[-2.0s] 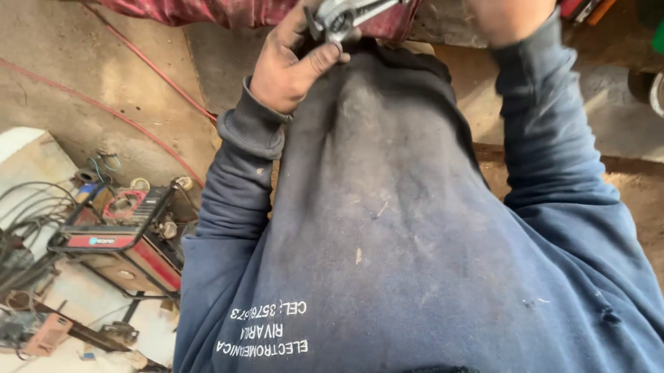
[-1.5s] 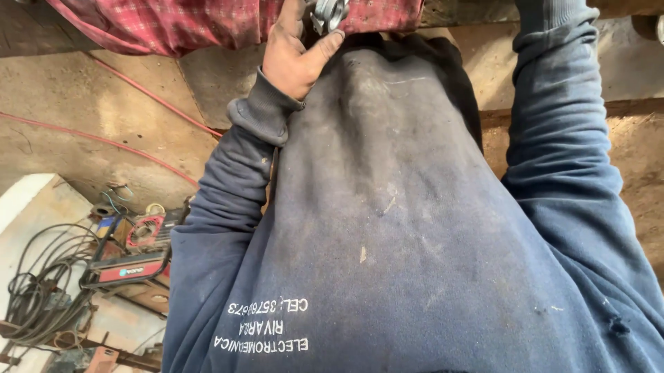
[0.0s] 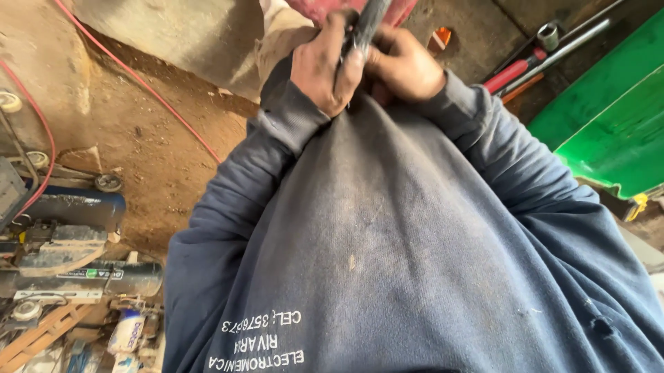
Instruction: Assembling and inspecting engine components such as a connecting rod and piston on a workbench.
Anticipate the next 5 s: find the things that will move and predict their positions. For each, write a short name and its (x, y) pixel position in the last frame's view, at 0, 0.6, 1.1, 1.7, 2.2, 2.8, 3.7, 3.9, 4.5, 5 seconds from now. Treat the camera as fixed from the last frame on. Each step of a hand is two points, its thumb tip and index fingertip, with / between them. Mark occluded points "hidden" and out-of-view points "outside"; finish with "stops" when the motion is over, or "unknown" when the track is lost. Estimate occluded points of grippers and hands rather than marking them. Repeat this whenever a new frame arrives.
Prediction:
silver connecting rod: (367, 25) (304, 29) (287, 28) outside outside outside (448, 90) (424, 38) (380, 23) (375, 15)
left hand: (361, 48)/(350, 10) (313, 74)/(300, 61) (308, 80)/(287, 66) (321, 41)/(293, 11) outside (442, 27)/outside (385, 95)/(420, 58) (392, 100)/(402, 46) (361, 90)/(352, 35) (353, 89)/(349, 34)
right hand: (361, 51)/(354, 54) (309, 84)/(320, 65) (309, 59)/(308, 45) (320, 24)/(327, 8) outside outside (383, 77)/(387, 90) (394, 65)/(399, 56) (362, 67)/(364, 53) (358, 55)/(355, 46)

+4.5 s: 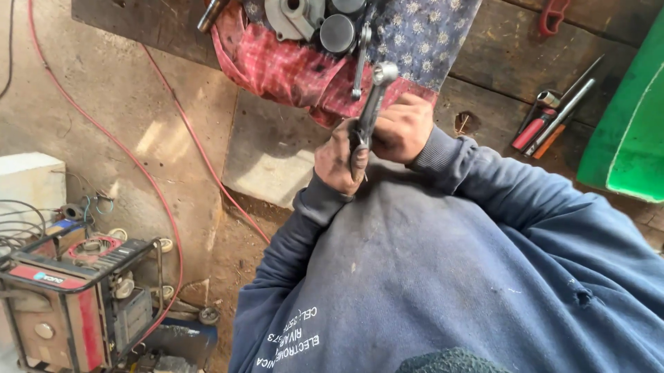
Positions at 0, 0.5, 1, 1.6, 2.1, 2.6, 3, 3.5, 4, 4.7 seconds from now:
silver connecting rod: (370, 109) (365, 104) (379, 133) (386, 139) (368, 122) (372, 133) (370, 106) (392, 103) (373, 100) (402, 131)
left hand: (368, 146)/(357, 118) (363, 147)/(351, 115) (370, 162)/(358, 130) (366, 154)/(352, 126) (366, 150)/(349, 130) (372, 157)/(354, 142) (368, 134)/(356, 119) (387, 124)/(376, 106) (371, 124)/(356, 111) (385, 138)/(370, 116)
right hand: (371, 138)/(370, 130) (368, 134)/(364, 128) (369, 145)/(371, 146) (359, 157)/(363, 160) (365, 142)/(368, 141) (378, 142)/(375, 140) (371, 127)/(368, 126) (379, 134)/(379, 129) (363, 127)/(357, 119) (379, 147)/(380, 152)

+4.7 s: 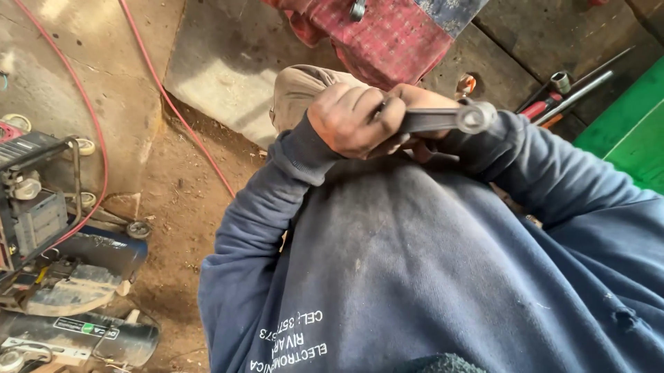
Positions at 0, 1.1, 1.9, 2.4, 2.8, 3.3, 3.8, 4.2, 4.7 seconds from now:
silver connecting rod: (427, 120) (435, 48) (495, 38) (500, 58) outside (522, 31) (492, 18) (494, 8) (462, 40)
left hand: (404, 123)/(396, 92) (419, 80)/(409, 47) (472, 46)/(478, 12) (471, 61)/(479, 23) (483, 16)/outside (501, 49)/(504, 9) (475, 36)/(459, 11) (482, 44)/(476, 9) (456, 68)/(446, 32)
right hand: (382, 122)/(381, 128) (391, 77)/(381, 70) (421, 49)/(420, 52) (421, 35)/(414, 24) (442, 23)/(444, 30) (433, 51)/(435, 44) (418, 54)/(422, 58) (430, 53)/(436, 36) (419, 75)/(424, 58)

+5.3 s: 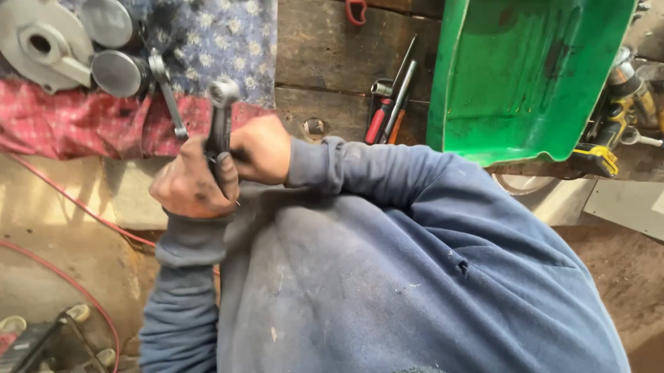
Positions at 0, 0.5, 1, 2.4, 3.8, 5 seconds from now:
silver connecting rod: (219, 130) (219, 129) (238, 139) (108, 227) (139, 187) (200, 122)
small dark sandpaper roll: hidden hidden hidden (226, 167) (199, 188) (215, 144)
left hand: (222, 150)/(199, 140) (222, 151)/(196, 140) (237, 165)/(211, 151) (109, 249)/(125, 210) (169, 202)/(160, 194) (200, 130)/(211, 123)
right hand: (226, 170)/(221, 159) (224, 164)/(223, 155) (265, 135)/(267, 136) (215, 168)/(236, 166) (204, 192)/(216, 181) (218, 145)/(213, 134)

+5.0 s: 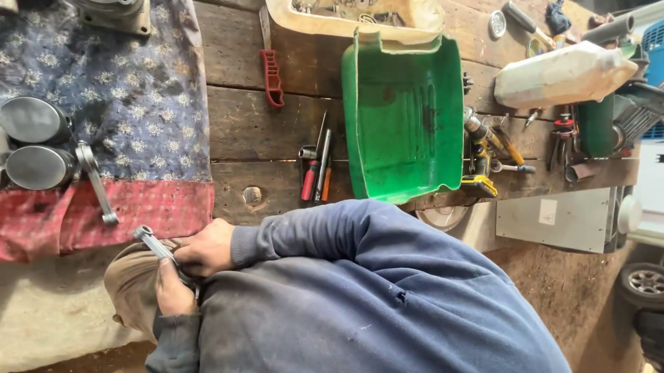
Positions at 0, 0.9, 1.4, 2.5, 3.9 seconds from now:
silver connecting rod: (160, 252) (162, 278) (155, 281) (141, 277) (134, 282)
small dark sandpaper roll: (185, 271) (186, 285) (180, 291) (180, 277) (176, 275)
left hand: (162, 260)/(170, 250) (175, 285)/(167, 283) (164, 293)/(165, 286) (155, 288)/(158, 285) (154, 294)/(144, 288)
right hand: (189, 272)/(181, 261) (184, 292)/(190, 279) (189, 298)/(188, 288) (182, 293)/(189, 287) (181, 291)/(190, 282)

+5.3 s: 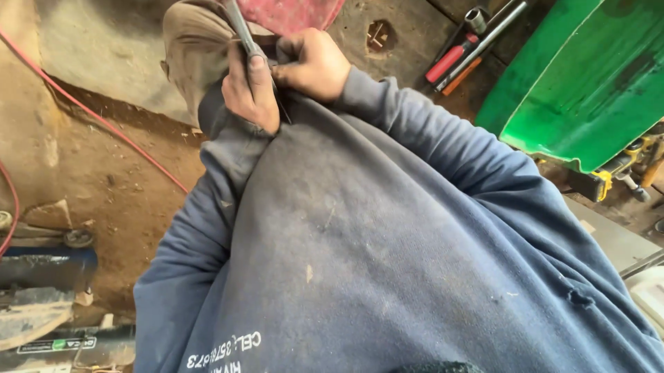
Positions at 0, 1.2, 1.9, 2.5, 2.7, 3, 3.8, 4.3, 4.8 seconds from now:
silver connecting rod: (243, 31) (233, 41) (243, 54) (245, 66) (235, 80) (201, 95) (168, 124) (212, 223) (187, 179)
small dark sandpaper roll: (278, 57) (269, 66) (272, 73) (273, 84) (312, 55) (324, 79) (322, 83) (314, 90) (314, 89)
left hand: (258, 70)/(251, 57) (244, 71)/(228, 52) (251, 71)/(239, 53) (248, 85)/(235, 60) (207, 75)/(248, 79) (196, 127)/(252, 111) (182, 164)/(229, 107) (253, 212)/(260, 180) (228, 167)/(194, 120)
right hand: (274, 83)/(290, 81) (272, 80)/(289, 72) (267, 78)/(286, 78) (271, 84)/(291, 80) (310, 58)/(319, 63) (321, 77)/(343, 81) (323, 99)/(328, 86) (320, 96)/(317, 84) (317, 89)/(312, 77)

